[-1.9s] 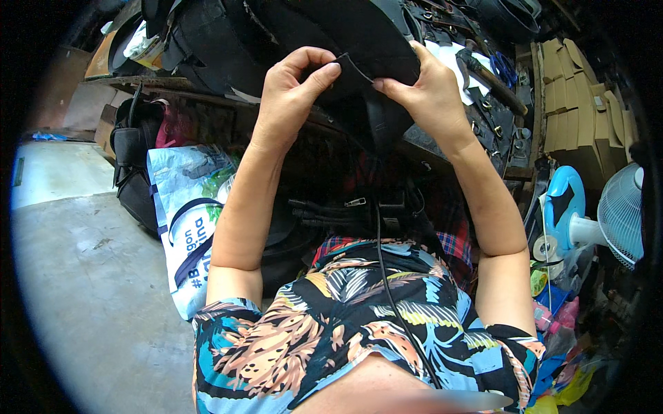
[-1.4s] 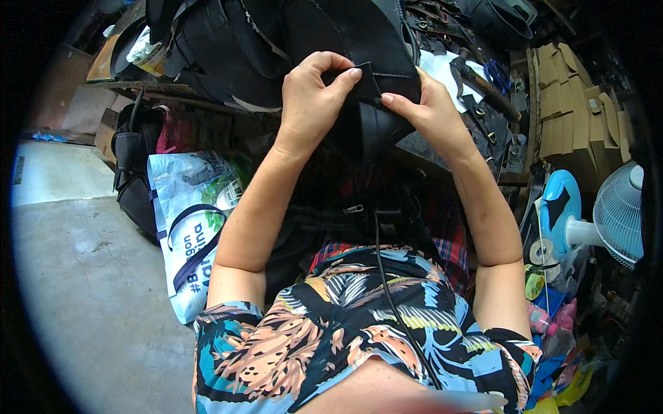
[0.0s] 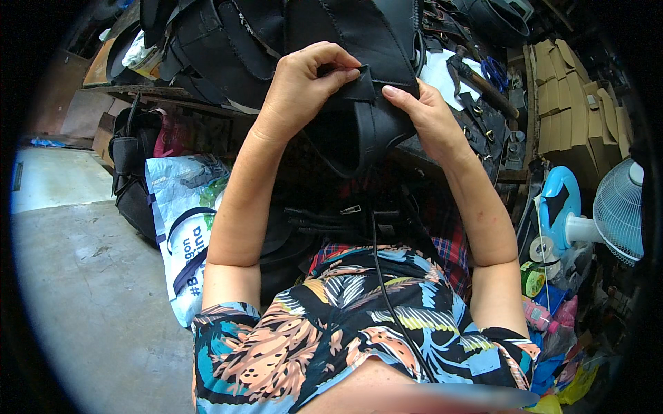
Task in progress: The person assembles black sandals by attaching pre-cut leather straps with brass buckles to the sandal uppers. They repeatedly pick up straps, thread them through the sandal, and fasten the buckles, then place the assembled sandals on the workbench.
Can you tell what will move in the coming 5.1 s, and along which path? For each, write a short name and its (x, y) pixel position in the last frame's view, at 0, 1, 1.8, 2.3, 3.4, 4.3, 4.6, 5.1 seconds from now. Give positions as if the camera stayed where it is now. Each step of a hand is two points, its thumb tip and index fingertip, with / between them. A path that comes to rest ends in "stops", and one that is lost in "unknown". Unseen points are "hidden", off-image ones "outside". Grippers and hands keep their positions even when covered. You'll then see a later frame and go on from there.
black shoe upper with brass buckle: (357, 78) (358, 78) (356, 80) (371, 84) (358, 84) outside outside outside
left hand: (355, 74)/(356, 67) (360, 71)/(356, 66) (359, 74)/(358, 68) (310, 55)/(298, 31) (300, 80)/(313, 59) (362, 192)/(363, 182) (348, 193)/(349, 182) (340, 194)/(341, 183)
right hand: (386, 87)/(375, 83) (368, 97)/(364, 94) (372, 90)/(366, 92) (411, 78)/(402, 69) (445, 100)/(421, 72) (493, 38)/(512, 27) outside unknown

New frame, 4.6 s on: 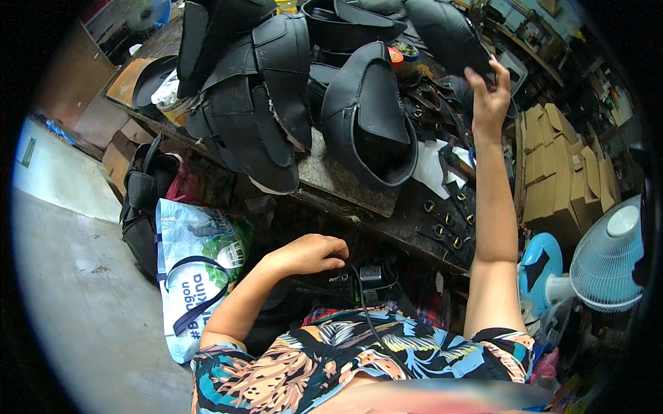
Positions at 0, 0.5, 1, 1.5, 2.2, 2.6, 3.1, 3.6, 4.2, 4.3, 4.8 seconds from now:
black shoe upper with brass buckle: (450, 36) (399, 20) (399, 20) hidden hidden hidden hidden hidden hidden hidden hidden
left hand: (342, 266)/(343, 257) (334, 267)/(336, 257) (336, 271)/(339, 262) (331, 245)/(337, 230) (373, 237)/(380, 231) (363, 202)/(369, 192) (385, 338)/(389, 325) outside (394, 233)/(405, 222) (400, 225)/(411, 214) (404, 214)/(412, 201)
right hand: (466, 71)/(483, 63) (435, 8)/outside (448, 182)/(448, 161) (487, 236)/(494, 222) (481, 234)/(484, 224) (464, 224)/(465, 212) (419, 246)/(425, 248) (489, 241)/(482, 234) (499, 223)/(500, 214) (500, 221)/(500, 212) (485, 226)/(486, 217)

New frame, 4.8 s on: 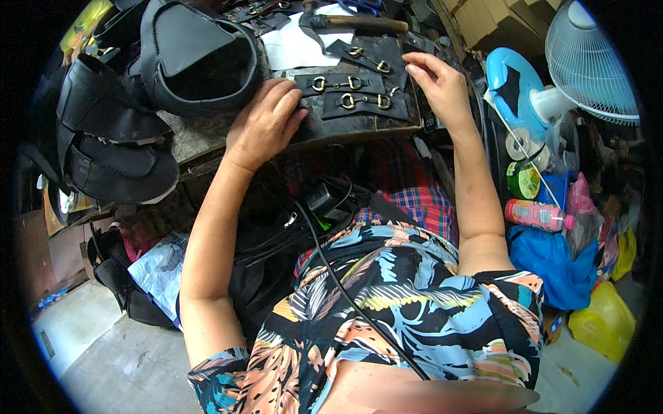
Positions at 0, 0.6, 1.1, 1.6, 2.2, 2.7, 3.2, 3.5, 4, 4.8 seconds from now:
blue-handled scissors: (359, 5) (359, 5) outside outside outside outside outside outside outside outside
black leather strap with brass buckle: hidden (270, 1) (270, 1) (270, 1) (272, 2) (300, 19) (308, 20) (306, 19) (295, 20) (290, 117)
left hand: (303, 112)/(299, 94) (307, 114)/(300, 97) (303, 111)/(296, 94) (306, 109)/(292, 105) (304, 108)/(289, 107) (302, 111)/(292, 104) (303, 108)/(289, 106) (303, 107)/(289, 106) (303, 106)/(290, 105) (278, 90)/(274, 83)
right hand: (410, 67)/(407, 57) (289, 54)/(277, 35) (342, 8)/outside outside outside (331, 20)/(319, 5) (363, 29)/(346, 7) (337, 15)/(326, 1) (321, 27)/(320, 15) (371, 5)/outside

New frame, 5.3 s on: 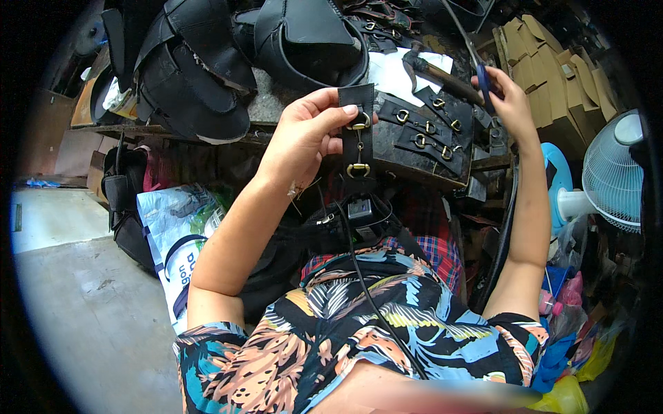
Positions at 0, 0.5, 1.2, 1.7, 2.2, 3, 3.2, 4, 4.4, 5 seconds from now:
blue-handled scissors: (479, 67) (449, 142) (467, 58) (461, 60) stops
black leather strap with brass buckle: (358, 143) (356, 150) (361, 147) (363, 141) (448, 83) (422, 77) stops
black leather strap with brass buckle: hidden hidden hidden hidden hidden (388, 15) (388, 15) (370, 8) outside (423, 71)
left hand: (353, 106)/(361, 97) (351, 109)/(362, 100) (363, 116)/(361, 104) (376, 114)/(364, 100) (370, 151)/(370, 136) (310, 130)/(296, 122) stops
right hand: (480, 89)/(478, 71) (454, 155)/(471, 126) (471, 72)/(481, 70) (434, 67)/(430, 54) (477, 84)/(476, 59) (447, 55)/(448, 43) (425, 34)/(423, 24) (383, 15)/outside outside (458, 65)/(444, 60)

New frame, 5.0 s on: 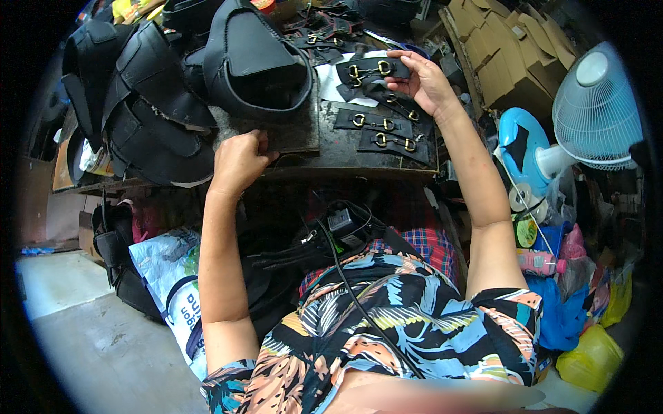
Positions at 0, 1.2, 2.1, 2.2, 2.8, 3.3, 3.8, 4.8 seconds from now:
plain black shoe upper: (257, 62) (237, 57) (228, 69) stops
black leather strap with brass buckle: (370, 71) (395, 100) (280, 117) (280, 118) (301, 128) (273, 114) (272, 126) (273, 125)
left hand: (273, 155)/(259, 150) (238, 81)/(227, 70) (276, 126)/(266, 115) (273, 124)/(267, 115) (276, 130)/(303, 104) (278, 126)/(265, 105) (268, 114)/(261, 108) (259, 115)/(257, 114)
right hand: (403, 56)/(388, 55) (422, 120)/(416, 86) (316, 82)/(308, 75) (316, 82)/(311, 78) (308, 155)/(317, 133) (358, 148)/(356, 125) (373, 118)/(369, 110) (315, 57)/(328, 39)

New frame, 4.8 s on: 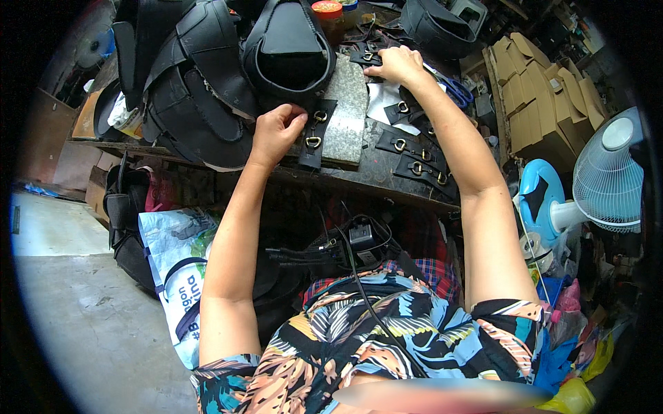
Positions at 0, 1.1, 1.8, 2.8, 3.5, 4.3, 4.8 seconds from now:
blue-handled scissors: (451, 85) (451, 85) (451, 85) (464, 86) (411, 153) (414, 159) (414, 158)
black leather strap with brass buckle: (377, 58) (364, 144) (355, 168) (325, 172) (331, 178) stops
left hand: (304, 116)/(302, 115) (308, 143)/(305, 125) (351, 156)/(343, 141) (337, 151)/(337, 138) (345, 156)/(345, 141) stops
right hand: (366, 73)/(381, 59) (376, 145)/(368, 120) (365, 175)/(366, 131) (469, 107)/(468, 97) (432, 180)/(440, 151) (439, 187)/(445, 160) (432, 186)/(444, 165)

